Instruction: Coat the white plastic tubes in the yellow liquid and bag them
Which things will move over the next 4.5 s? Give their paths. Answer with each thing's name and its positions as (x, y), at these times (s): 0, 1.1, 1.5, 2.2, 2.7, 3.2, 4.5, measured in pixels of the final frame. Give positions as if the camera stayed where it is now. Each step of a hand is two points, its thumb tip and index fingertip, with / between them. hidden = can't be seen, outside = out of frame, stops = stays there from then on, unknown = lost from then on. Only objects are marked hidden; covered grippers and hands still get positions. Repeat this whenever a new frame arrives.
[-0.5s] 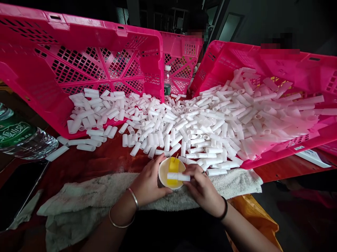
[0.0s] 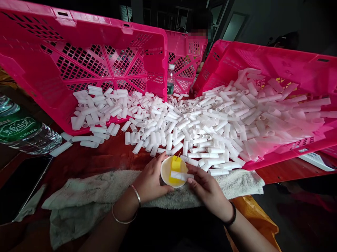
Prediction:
white plastic tube: (182, 176) (192, 171) (194, 181) (214, 213) hidden hidden hidden
short white plastic tube cap: hidden hidden (168, 178) (206, 221) hidden hidden hidden
left hand: (171, 190)/(167, 152) (138, 152)/(138, 149) (172, 182)/(172, 165) (204, 218)/(208, 215) (174, 193)/(167, 159) (172, 189)/(165, 153) (173, 192)/(163, 154)
right hand: (188, 180)/(184, 169) (201, 171)/(197, 169) (209, 183)/(200, 179) (215, 203)/(220, 220) (267, 219)/(266, 224) (171, 157)/(170, 158) (179, 155)/(179, 158)

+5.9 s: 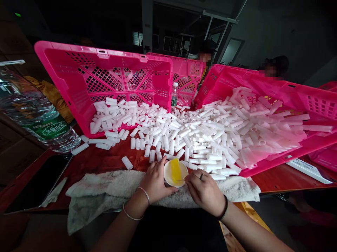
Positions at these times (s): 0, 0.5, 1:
thin stick: (182, 180) (181, 160) hidden
right hand: (189, 182)/(185, 183) (185, 158)/(183, 162) (180, 160)/(177, 163)

